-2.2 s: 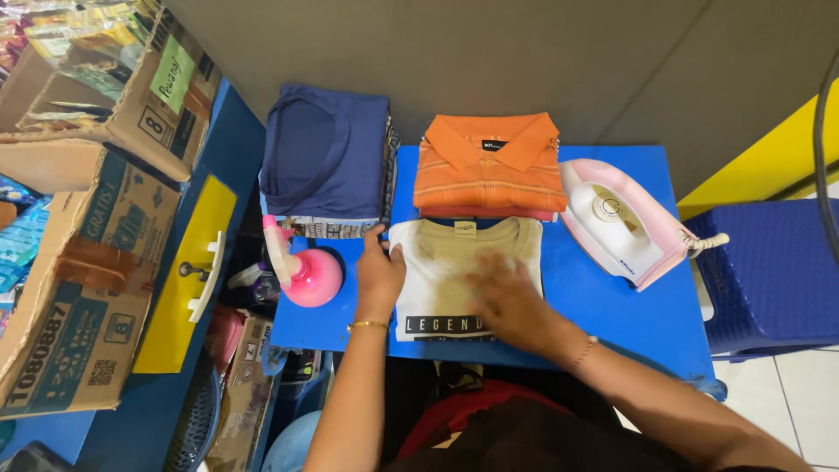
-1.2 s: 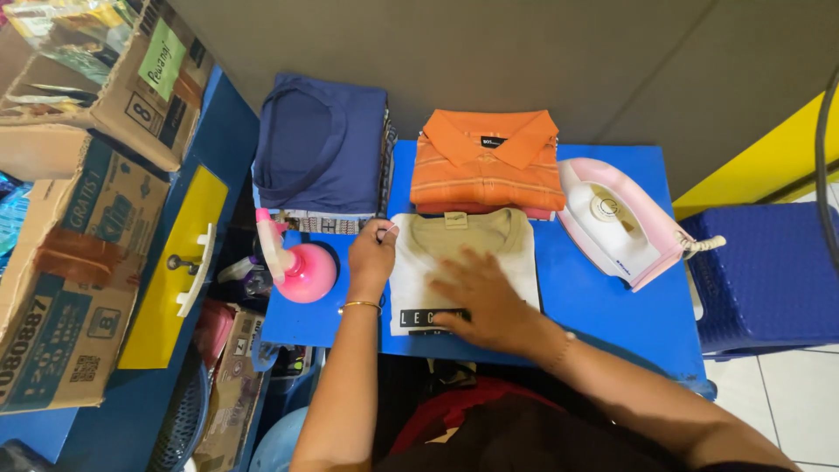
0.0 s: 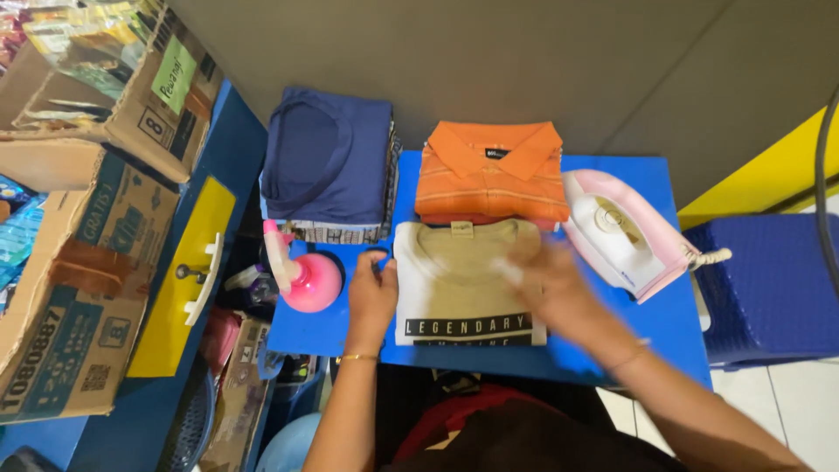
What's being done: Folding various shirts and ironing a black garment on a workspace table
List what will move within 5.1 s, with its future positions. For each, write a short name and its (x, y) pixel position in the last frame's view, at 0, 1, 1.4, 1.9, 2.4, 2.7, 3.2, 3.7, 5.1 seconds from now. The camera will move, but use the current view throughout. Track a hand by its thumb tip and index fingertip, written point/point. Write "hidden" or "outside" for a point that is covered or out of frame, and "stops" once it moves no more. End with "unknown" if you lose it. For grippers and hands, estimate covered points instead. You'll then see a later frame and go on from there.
pink and white iron: (625, 233) (596, 267) (522, 279) (475, 274) (502, 319) (466, 268) (488, 318) (496, 266) (471, 276)
left hand: (390, 261)/(384, 257) (407, 299)/(390, 282) (404, 302)/(405, 288) (406, 303)/(401, 289) (401, 301)/(397, 287) (399, 302)/(395, 286) (395, 300)/(395, 286) (395, 313)/(393, 297) (402, 324)/(403, 307)
right hand: (503, 277)/(494, 255) (596, 260)/(605, 221) (500, 266)/(499, 235) (447, 259)/(448, 239) (465, 321)/(455, 295) (434, 258)/(438, 238) (476, 336)/(463, 304) (468, 256)/(461, 229) (441, 273)/(439, 247)

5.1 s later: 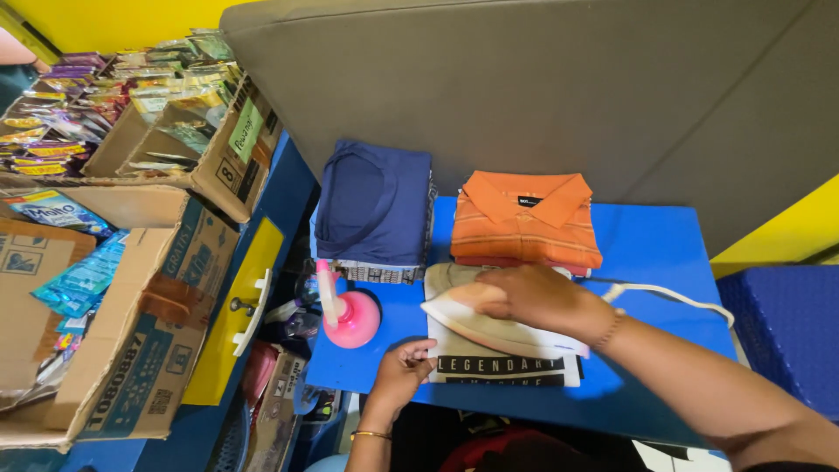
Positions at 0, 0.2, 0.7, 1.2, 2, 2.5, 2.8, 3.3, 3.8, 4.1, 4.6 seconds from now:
white LEGENDARY print T-shirt: (501, 325) (501, 325) (501, 325) (501, 325) (501, 325) (497, 328) (514, 254) (518, 210) (518, 215) (525, 209) (523, 219)
pink and white iron: (509, 316) (556, 324) (661, 334) (672, 322) (646, 261) stops
left hand: (434, 360)/(436, 344) (434, 360)/(437, 343) (438, 360)/(440, 344) (438, 360)/(438, 344) (438, 330)/(413, 309) (460, 320)/(450, 319) (458, 261)/(453, 253) (462, 205)/(454, 177) (470, 222)/(471, 202) (476, 202)/(483, 183) (476, 221)/(477, 205)
right hand: (481, 311)/(477, 286) (532, 308)/(528, 282) (645, 306)/(644, 285) (662, 287)/(665, 270) (568, 316)/(580, 295) (542, 328)/(549, 327) (578, 264)/(591, 249) (570, 216)/(595, 178) (570, 223)/(582, 191) (576, 214)/(580, 183) (572, 226)/(575, 200)

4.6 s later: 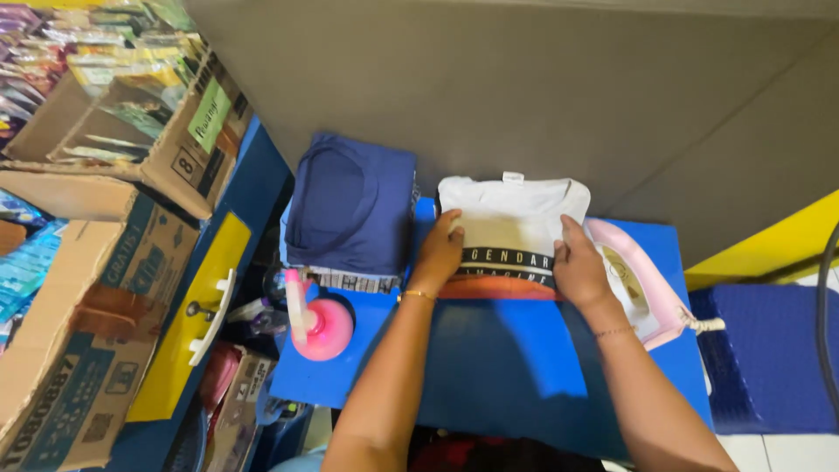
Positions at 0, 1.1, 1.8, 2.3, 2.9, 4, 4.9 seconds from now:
dark navy garment: (351, 206) (351, 206) (351, 206) (351, 206) (347, 201) (430, 340) (447, 331)
left hand: (460, 228)/(462, 210) (459, 251)/(446, 227) (454, 241)/(435, 231) (421, 214)/(381, 177) (383, 216)/(368, 193) (405, 306)/(416, 293) (407, 328)/(413, 333)
right hand: (558, 241)/(562, 214) (495, 259)/(496, 231) (495, 295)/(497, 246) (457, 249)/(459, 224) (435, 271)/(429, 245) (465, 337)/(449, 307) (490, 317)/(491, 298)

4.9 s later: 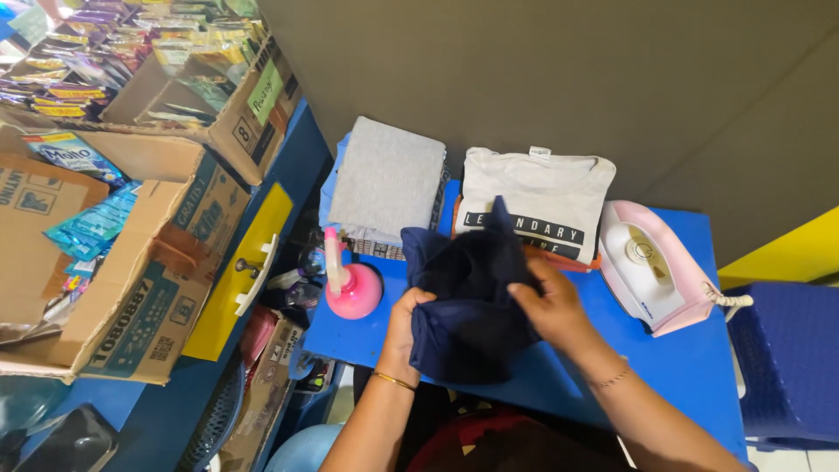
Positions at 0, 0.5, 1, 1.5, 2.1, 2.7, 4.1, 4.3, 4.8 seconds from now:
dark navy garment: (468, 299) (473, 307) (453, 318) (501, 319) (499, 318) (494, 324) stops
left hand: (429, 294)/(435, 298) (421, 297)/(437, 292) (412, 283)/(433, 295) (412, 314)/(390, 263) (441, 326)/(411, 276) (464, 325)/(452, 291) (452, 293)/(437, 266) (456, 301)/(438, 272) (467, 294)/(451, 265)
right hand: (510, 287)/(512, 269) (516, 287)/(523, 291) (479, 283)/(480, 286) (607, 324)/(608, 315) (535, 323)/(541, 294) (520, 331)/(525, 298) (473, 303)/(471, 277) (478, 312)/(476, 284) (462, 319)/(462, 283)

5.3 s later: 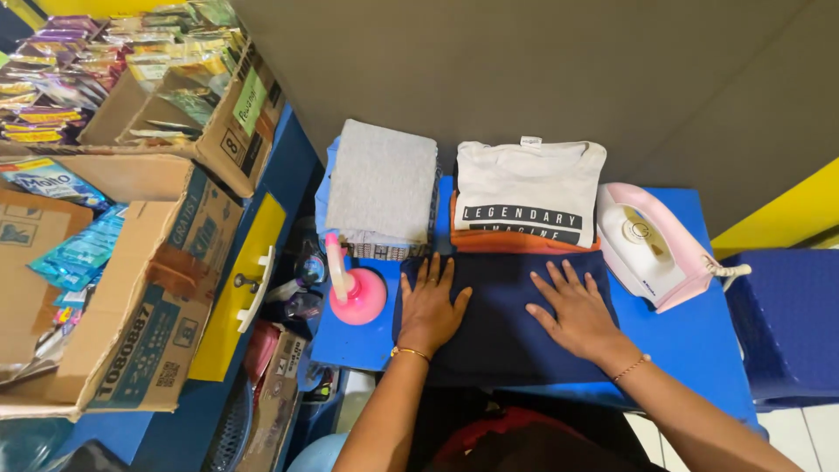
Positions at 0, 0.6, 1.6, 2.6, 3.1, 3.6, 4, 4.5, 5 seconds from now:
left hand: (469, 290)/(451, 261) (471, 289)/(452, 261) (424, 350)/(405, 325) (402, 336)/(402, 328) (404, 347)/(401, 343) (436, 319)/(446, 303) (475, 306)/(441, 269) (491, 307)/(474, 272) (488, 305)/(473, 272)
right hand: (530, 308)/(532, 278) (525, 312)/(530, 276) (482, 312)/(484, 284) (439, 332)/(432, 294) (451, 362)/(438, 316) (486, 334)/(480, 295) (520, 325)/(519, 281) (609, 231)/(629, 202) (645, 223)/(640, 210)

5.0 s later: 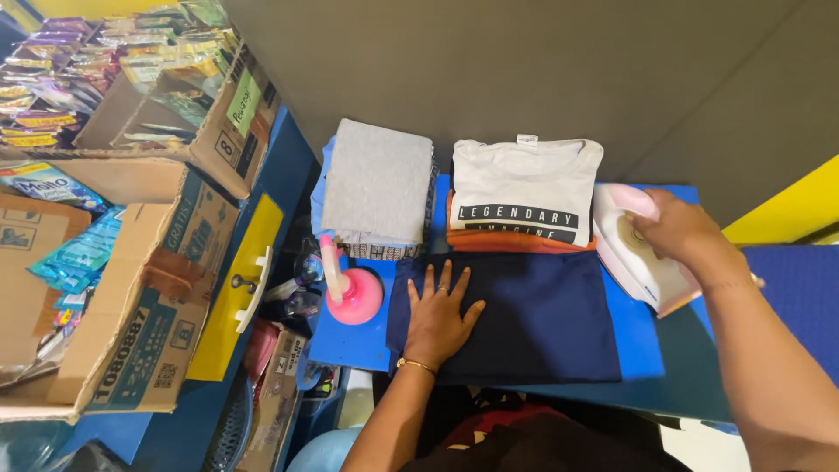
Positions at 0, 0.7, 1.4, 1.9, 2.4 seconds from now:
pink and white iron: (646, 248) (531, 290) (547, 296) (498, 288) (513, 338)
left hand: (482, 303)/(467, 270) (454, 302)/(427, 260) (403, 283)/(379, 255) (402, 330)/(398, 308) (393, 346)/(393, 327)
right hand: (639, 221)/(634, 207) (506, 280)/(499, 252) (522, 282)/(517, 255) (465, 274)/(454, 245) (489, 352)/(478, 325)

